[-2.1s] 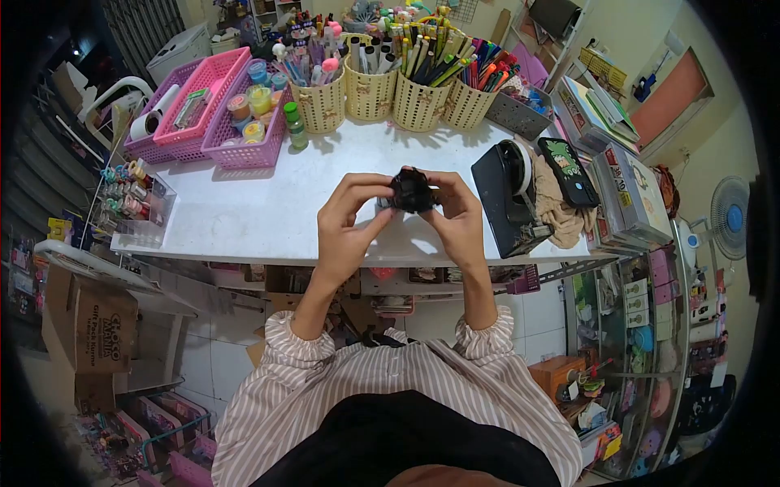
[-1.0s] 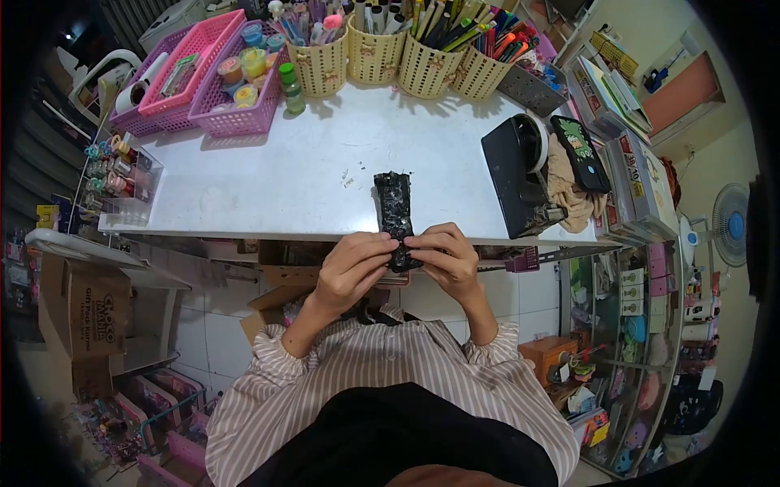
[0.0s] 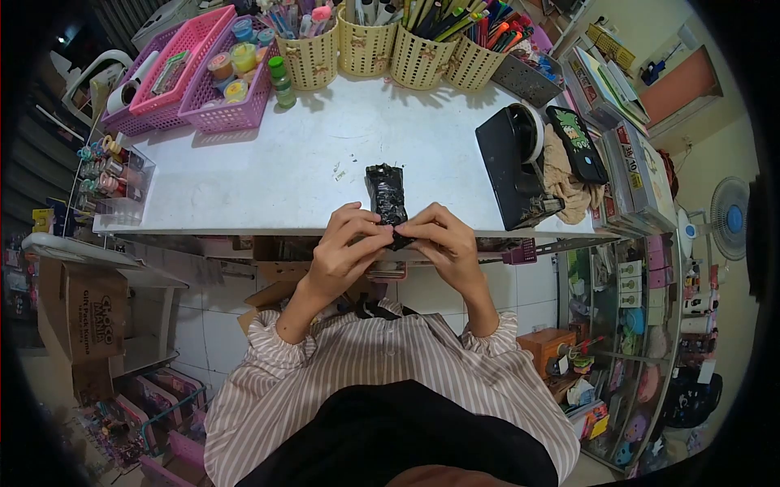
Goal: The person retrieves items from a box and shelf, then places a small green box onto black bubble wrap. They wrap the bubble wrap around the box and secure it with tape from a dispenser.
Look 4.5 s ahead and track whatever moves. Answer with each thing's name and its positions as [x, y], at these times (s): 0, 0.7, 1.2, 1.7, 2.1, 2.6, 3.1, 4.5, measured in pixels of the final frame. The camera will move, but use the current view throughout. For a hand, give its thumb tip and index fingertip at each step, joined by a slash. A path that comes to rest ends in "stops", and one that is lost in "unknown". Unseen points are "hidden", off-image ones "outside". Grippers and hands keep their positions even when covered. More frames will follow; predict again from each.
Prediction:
small box wrapped in black bubble wrap: [389, 205] [389, 196] [389, 213] [377, 220] [376, 205] [389, 190] stops
left hand: [387, 250]/[391, 236] [381, 228]/[384, 213] [389, 248]/[388, 220] [349, 231]/[349, 194] [360, 207]/[356, 199] [374, 216]/[367, 205] [354, 236]/[374, 218] [374, 251]/[376, 229]
right hand: [403, 248]/[398, 227] [397, 227]/[403, 217] [429, 244]/[421, 231] [387, 238]/[388, 200] [397, 212]/[391, 178] [405, 241]/[390, 219] [398, 242]/[392, 220] [393, 246]/[396, 222]

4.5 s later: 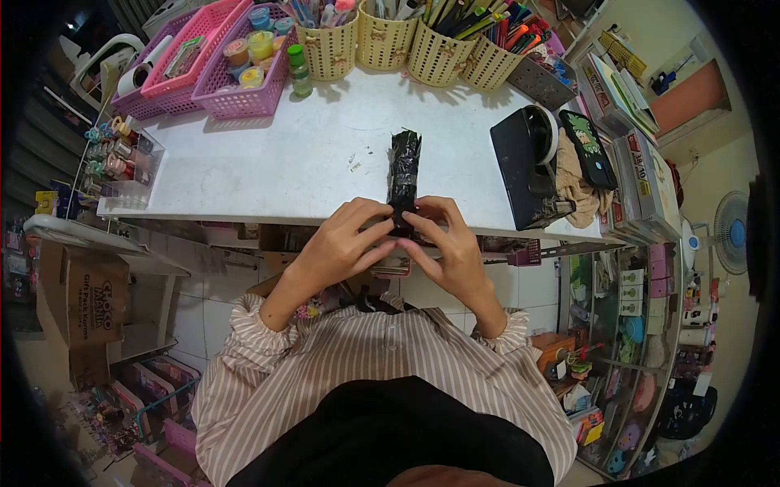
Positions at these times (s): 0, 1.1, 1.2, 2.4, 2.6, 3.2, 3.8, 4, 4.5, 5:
small box wrapped in black bubble wrap: [403, 183] [399, 174] [401, 174] [413, 170] [411, 168] [411, 164] [405, 182] [404, 182] [403, 185] [403, 179]
left hand: [387, 244]/[390, 222] [384, 218]/[391, 202] [386, 216]/[393, 200] [399, 209]/[407, 198] [400, 202]/[401, 191] [396, 193]/[397, 171] [393, 222]/[406, 186] [390, 226]/[412, 193] [399, 239]/[398, 185] [400, 230]/[392, 181]
right hand: [406, 240]/[411, 216] [410, 223]/[406, 200] [412, 219]/[409, 199] [422, 209]/[420, 192] [416, 202]/[420, 187] [431, 197]/[434, 182] [437, 221]/[439, 200] [417, 234]/[421, 205] [417, 239]/[418, 204] [417, 232]/[417, 202]

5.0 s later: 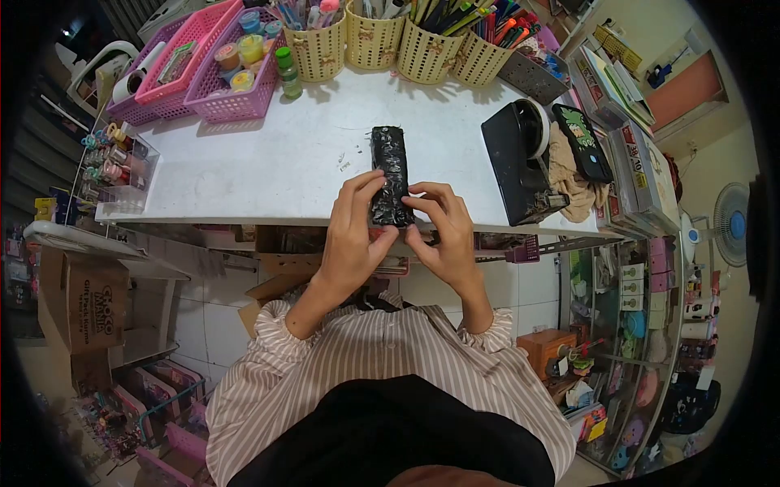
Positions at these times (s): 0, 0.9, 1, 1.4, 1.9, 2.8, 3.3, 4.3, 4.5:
left hand: [390, 228]/[380, 179] [363, 230]/[388, 202] [363, 229]/[388, 200] [363, 231]/[371, 209] [362, 230]/[374, 213] [367, 232]/[375, 214] [364, 230]/[368, 205] [380, 217]/[381, 200] [382, 216]/[383, 199]
right hand: [407, 229]/[406, 199] [416, 232]/[404, 208] [416, 233]/[407, 208] [427, 230]/[412, 211] [421, 232]/[407, 213] [415, 223]/[404, 206] [413, 218]/[408, 206] [406, 219]/[407, 205] [406, 215]/[410, 202]

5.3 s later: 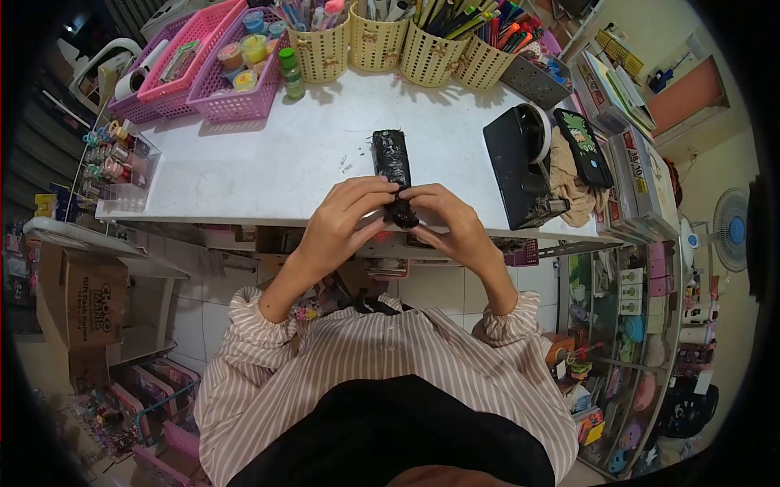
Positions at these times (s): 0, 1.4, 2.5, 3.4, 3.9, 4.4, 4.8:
small box wrapped in black bubble wrap: [394, 174] [396, 180] [392, 251] [391, 281] [391, 280] [388, 266] [387, 262]
left hand: [383, 222]/[387, 198] [370, 227]/[393, 202] [386, 269]/[371, 226] [383, 268]/[386, 258] [378, 265]/[372, 239] [376, 263]/[373, 234] [389, 253]/[383, 203]
right hand: [415, 222]/[412, 200] [426, 233]/[415, 209] [397, 256]/[406, 223] [394, 262]/[395, 258] [393, 260]/[397, 234] [390, 268]/[398, 224] [395, 261]/[392, 229]

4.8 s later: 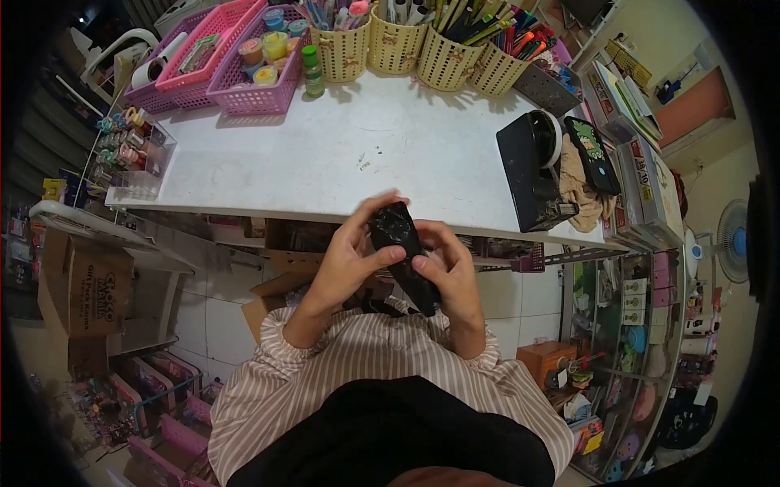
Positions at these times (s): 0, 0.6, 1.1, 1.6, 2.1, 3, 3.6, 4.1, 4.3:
small box wrapped in black bubble wrap: [403, 257] [408, 247] [411, 268] [410, 271] [408, 276] [429, 182] stops
left hand: [406, 247]/[401, 199] [397, 239]/[402, 221] [399, 250]/[405, 232] [402, 253]/[404, 231] [399, 255]/[400, 237] [424, 174]/[415, 143] [417, 172]/[409, 149] [421, 172]/[419, 142] [428, 179]/[420, 145]
right hand: [411, 256]/[408, 225] [408, 250]/[412, 219] [410, 252]/[411, 227] [409, 251]/[408, 224] [407, 253]/[405, 234] [422, 147]/[418, 139] [432, 156]/[420, 143] [434, 166]/[423, 144] [436, 164]/[423, 142]

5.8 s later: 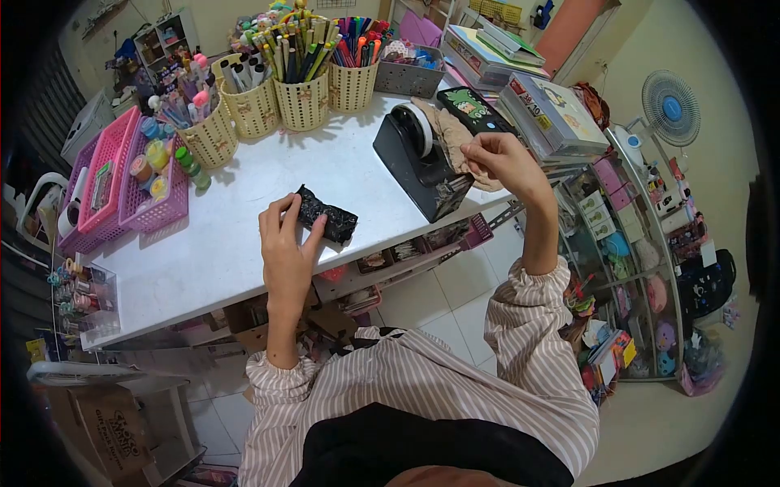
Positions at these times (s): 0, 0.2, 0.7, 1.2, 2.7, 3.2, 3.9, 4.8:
strip of clear tape: [451, 145] [470, 162] [456, 195] [440, 234] [304, 191] [301, 190] stops
left hand: [320, 219]/[298, 197] [320, 220]/[299, 197] [318, 219]/[298, 196] [313, 217]/[300, 196] [323, 222]/[283, 201] stops
right hand: [460, 145]/[468, 164] [488, 171]/[490, 189] [460, 200]/[451, 208] [450, 230]/[442, 232] [302, 197]/[303, 173] [303, 198]/[308, 172] [301, 201]/[296, 192] [293, 183]/[293, 183]

